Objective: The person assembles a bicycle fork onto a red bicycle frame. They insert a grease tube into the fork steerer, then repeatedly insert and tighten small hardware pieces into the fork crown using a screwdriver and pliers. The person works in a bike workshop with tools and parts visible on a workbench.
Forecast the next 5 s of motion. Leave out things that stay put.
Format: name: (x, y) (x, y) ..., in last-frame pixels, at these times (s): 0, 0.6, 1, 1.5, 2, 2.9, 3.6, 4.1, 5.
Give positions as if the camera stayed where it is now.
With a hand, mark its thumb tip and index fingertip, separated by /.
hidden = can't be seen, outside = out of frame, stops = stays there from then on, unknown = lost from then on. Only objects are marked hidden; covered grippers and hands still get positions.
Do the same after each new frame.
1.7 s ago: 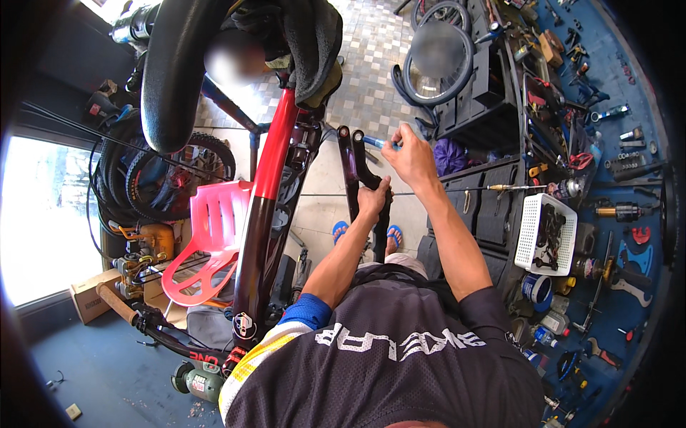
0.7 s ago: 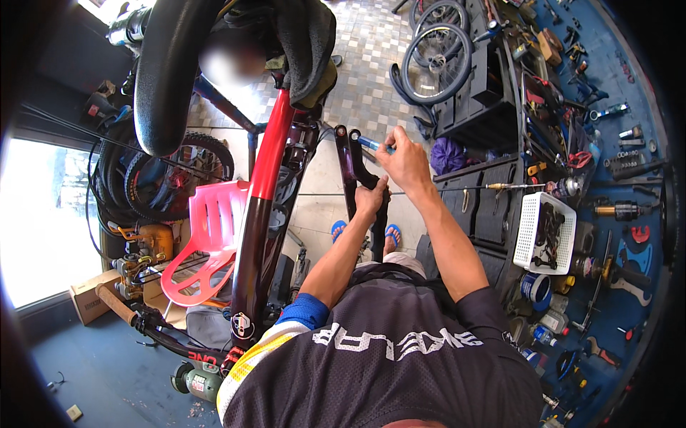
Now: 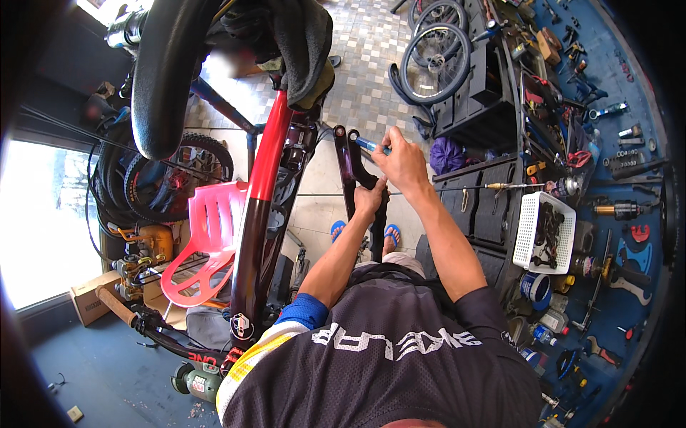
black forked bicycle swingarm: (364, 184) (364, 183) (365, 182) (360, 188) (364, 189) (358, 198) (357, 191) (362, 195) (360, 186)
blue grease tube: (371, 146) (372, 141) (373, 142) (427, 155) (470, 190) (492, 224) (487, 332) (505, 304) hidden
left hand: (388, 177)/(385, 190) (385, 177)/(385, 188) (388, 178)/(387, 190) (380, 178)/(380, 188) (380, 179)/(379, 188) (366, 177)/(365, 186) (366, 164)/(365, 174) (372, 171)/(369, 178) (380, 181)/(379, 191)
right hand: (379, 147)/(388, 142) (379, 142)/(389, 135) (381, 144)/(391, 139) (445, 170)/(443, 161) (473, 209)/(467, 199) (485, 241)/(487, 234) (480, 342)/(487, 342) (502, 312)/(508, 311) (362, 143)/(365, 141)

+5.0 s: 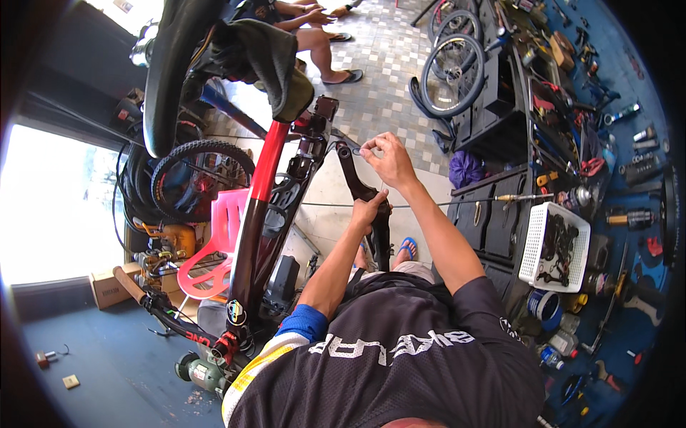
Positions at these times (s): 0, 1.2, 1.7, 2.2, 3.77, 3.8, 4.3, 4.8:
right hand: (363, 152)/(367, 150) (348, 150)/(349, 144) (347, 154)/(351, 147) (359, 164)/(359, 146) (352, 156)/(349, 149) (353, 156)/(350, 149) (348, 149)/(350, 146) (354, 162)/(361, 137)

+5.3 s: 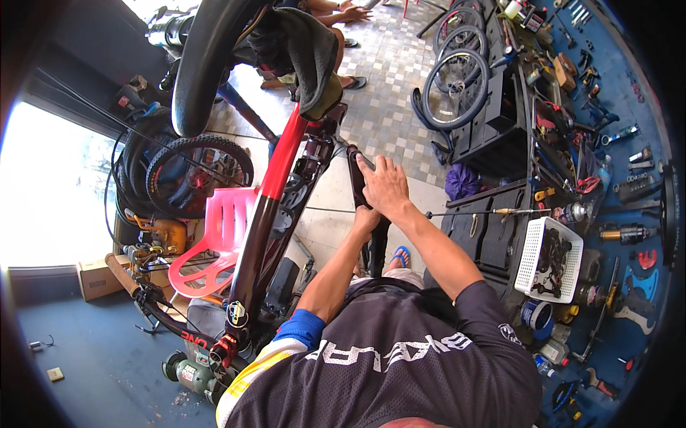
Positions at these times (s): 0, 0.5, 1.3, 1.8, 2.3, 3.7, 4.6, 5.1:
left hand: (385, 202)/(380, 205) (385, 202)/(377, 209) (382, 201)/(380, 208) (379, 203)/(378, 209) (382, 200)/(382, 209) (362, 224)/(362, 221) (360, 231)/(361, 224) (360, 231)/(360, 226)
right hand: (369, 184)/(358, 158) (367, 178)/(355, 155) (370, 183)/(358, 167) (410, 224)/(412, 208) (389, 252)/(401, 229) (404, 211)/(395, 193) (392, 192)/(383, 180) (393, 193)/(384, 179)

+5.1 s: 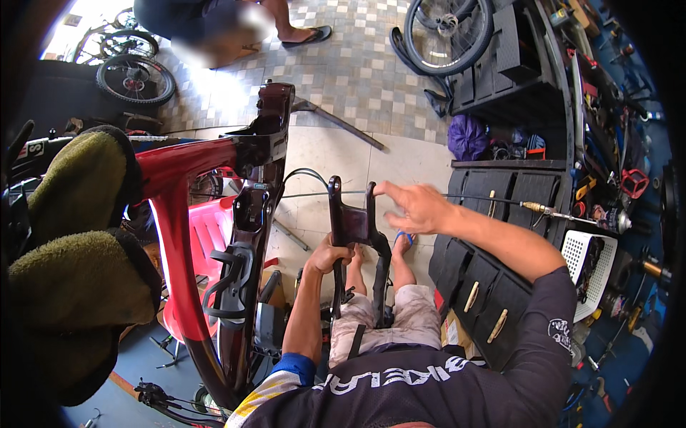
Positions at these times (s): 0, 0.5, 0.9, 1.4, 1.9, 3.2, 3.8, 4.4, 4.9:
black forked bicycle swingarm: (356, 234) (357, 236) (355, 238) (357, 227) (352, 223) (360, 231) (360, 232) (358, 231) (351, 221)
left hand: (351, 256)/(350, 248) (351, 256)/(351, 250) (353, 258)/(352, 252) (358, 245)/(353, 239) (356, 239)/(340, 235) (355, 254)/(352, 255) (356, 256)/(354, 251) (355, 253)/(354, 246) (351, 231)/(340, 230)
right hand: (388, 215)/(372, 195) (385, 214)/(374, 202) (390, 209)/(374, 197) (412, 192)/(403, 179) (390, 182)/(373, 173) (363, 184)/(335, 185) (367, 177)/(338, 183) (404, 172)/(391, 161) (435, 264)/(429, 255)

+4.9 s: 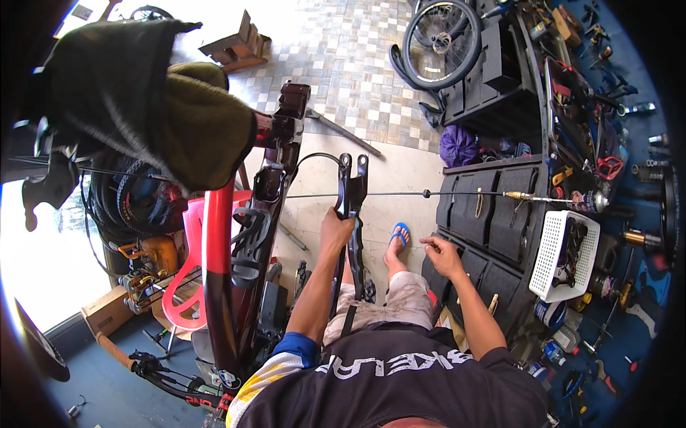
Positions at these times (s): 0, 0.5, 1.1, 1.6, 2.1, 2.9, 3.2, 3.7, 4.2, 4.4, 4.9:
black forked bicycle swingarm: (352, 208) (350, 206) (349, 205) (349, 200) (347, 196) (344, 199) (339, 201) (341, 210) (363, 218) (350, 210) (340, 195)
left hand: (352, 216)/(341, 216) (351, 215)/(339, 213) (350, 217)/(339, 213) (349, 209)/(337, 206) (344, 203)/(334, 200) (338, 213)/(335, 211) (336, 217)/(333, 213) (339, 226)/(333, 219) (355, 218)/(359, 208) (341, 212)/(337, 211) (334, 197)/(332, 195)
right hand: (428, 247)/(422, 240) (430, 268)/(426, 260) (435, 275)/(433, 266) (439, 276)/(437, 268) (446, 282)/(446, 274) (438, 292)/(438, 284) (440, 305)/(442, 297) (366, 242)/(362, 238) (383, 246)/(387, 237) (394, 250)/(399, 237) (533, 309)/(533, 304)

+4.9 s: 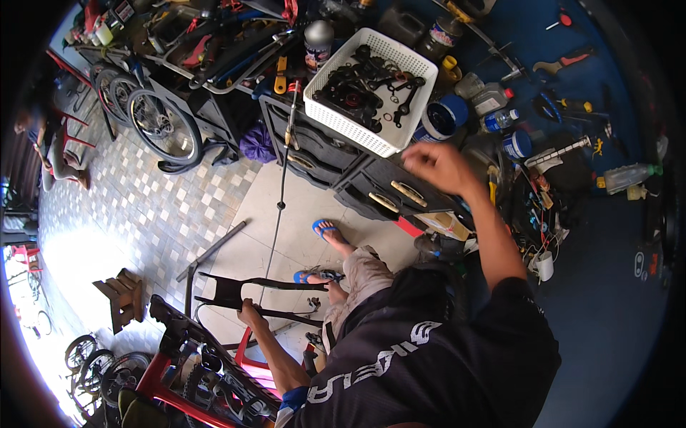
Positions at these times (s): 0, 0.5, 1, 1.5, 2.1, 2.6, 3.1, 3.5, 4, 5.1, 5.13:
left hand: (249, 299)/(247, 301) (254, 297)/(254, 299) (261, 300)/(256, 300) (266, 295)/(262, 307) (263, 298)/(263, 310) stops
right hand: (407, 166)/(405, 161) (401, 98)/(405, 92) (382, 81)/(382, 74) (232, 254)/(229, 253) (213, 280)/(213, 275) (217, 280)/(215, 276) (218, 279)/(219, 273) (211, 274)/(216, 274) (220, 280)/(217, 273) (236, 289)/(245, 295) (236, 289)/(244, 294)

